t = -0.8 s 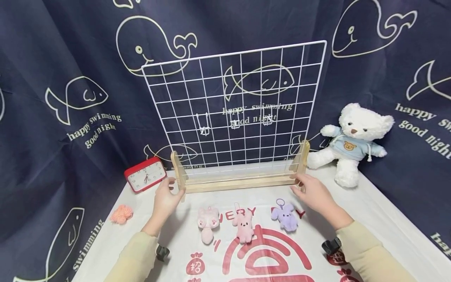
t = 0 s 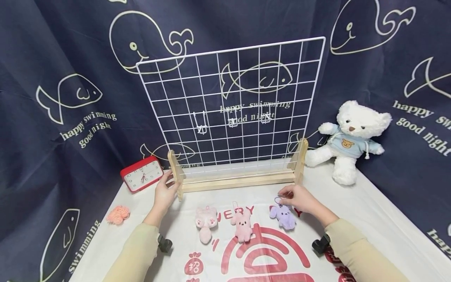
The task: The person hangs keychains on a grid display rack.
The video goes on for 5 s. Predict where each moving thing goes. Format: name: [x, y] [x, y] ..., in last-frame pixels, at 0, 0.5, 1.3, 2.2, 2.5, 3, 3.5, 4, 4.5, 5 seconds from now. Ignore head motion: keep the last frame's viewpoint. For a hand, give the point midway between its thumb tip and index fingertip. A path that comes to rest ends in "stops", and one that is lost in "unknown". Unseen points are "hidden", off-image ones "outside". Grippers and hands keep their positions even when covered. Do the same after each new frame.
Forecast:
purple plush keychain: [284, 216] [283, 217] [284, 216] [283, 218] [283, 216] [280, 207] [279, 190] [281, 184] [276, 174] [271, 167]
right hand: [284, 199] [282, 201] [284, 202] [286, 196] [285, 191] [287, 184] [290, 172] [291, 165] [288, 154] [282, 145]

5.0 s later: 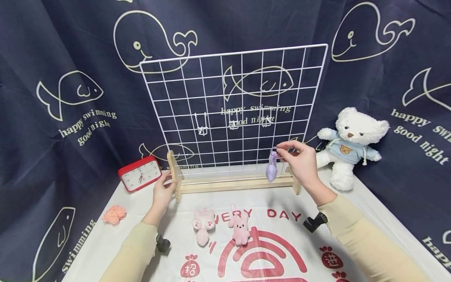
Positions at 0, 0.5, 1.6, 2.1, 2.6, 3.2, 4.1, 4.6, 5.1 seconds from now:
purple plush keychain: [271, 170] [271, 161] [271, 148] [271, 147] [267, 145] stops
right hand: [283, 148] [282, 138] [281, 122] [280, 120] [279, 119] [279, 119] [283, 133] [275, 150] [266, 168]

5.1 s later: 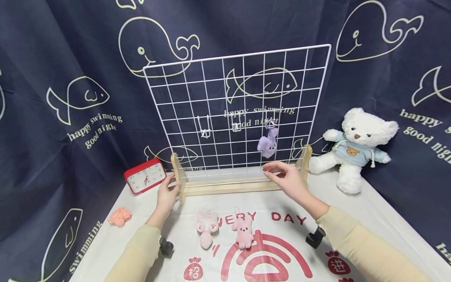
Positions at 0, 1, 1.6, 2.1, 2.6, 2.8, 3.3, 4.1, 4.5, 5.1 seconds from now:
right hand: [269, 170] [249, 195] [243, 203] [242, 208] [242, 210] [242, 210] [243, 210] [243, 207] [244, 202] [244, 196]

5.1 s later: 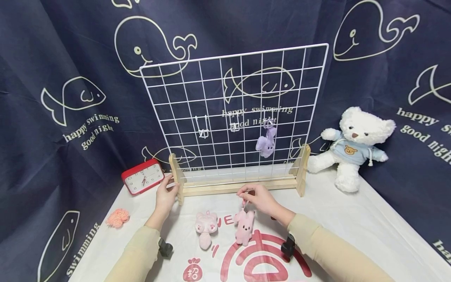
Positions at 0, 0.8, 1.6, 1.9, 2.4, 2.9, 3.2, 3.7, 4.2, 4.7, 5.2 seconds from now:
pink plush dog keychain: [244, 227] [242, 217] [242, 193] [240, 196] [238, 189] [238, 175] [238, 170] [240, 160] [240, 155] [237, 155] [236, 154]
right hand: [243, 196] [242, 188] [242, 176] [242, 172] [241, 164] [240, 151] [240, 142] [242, 132] [242, 126] stops

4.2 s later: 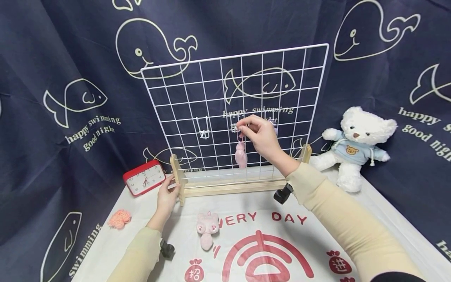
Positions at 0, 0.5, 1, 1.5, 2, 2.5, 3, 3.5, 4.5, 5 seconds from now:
right hand: [243, 127] [239, 126] [240, 125] [241, 125] [243, 122] [246, 133] [245, 154] [231, 182] [213, 208] [212, 210]

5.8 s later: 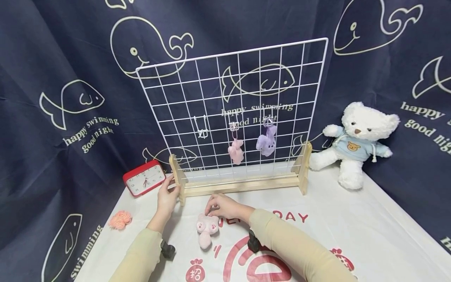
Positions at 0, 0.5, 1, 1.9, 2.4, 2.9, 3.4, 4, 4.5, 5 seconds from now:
pale pink plush cat keychain: [207, 228] [206, 229] [206, 226] [206, 220] [207, 207] [205, 196] [204, 183] [204, 165] [202, 160] [202, 157]
right hand: [211, 217] [214, 215] [211, 211] [208, 201] [206, 192] [205, 178] [206, 165] [205, 150] [202, 143] [202, 138]

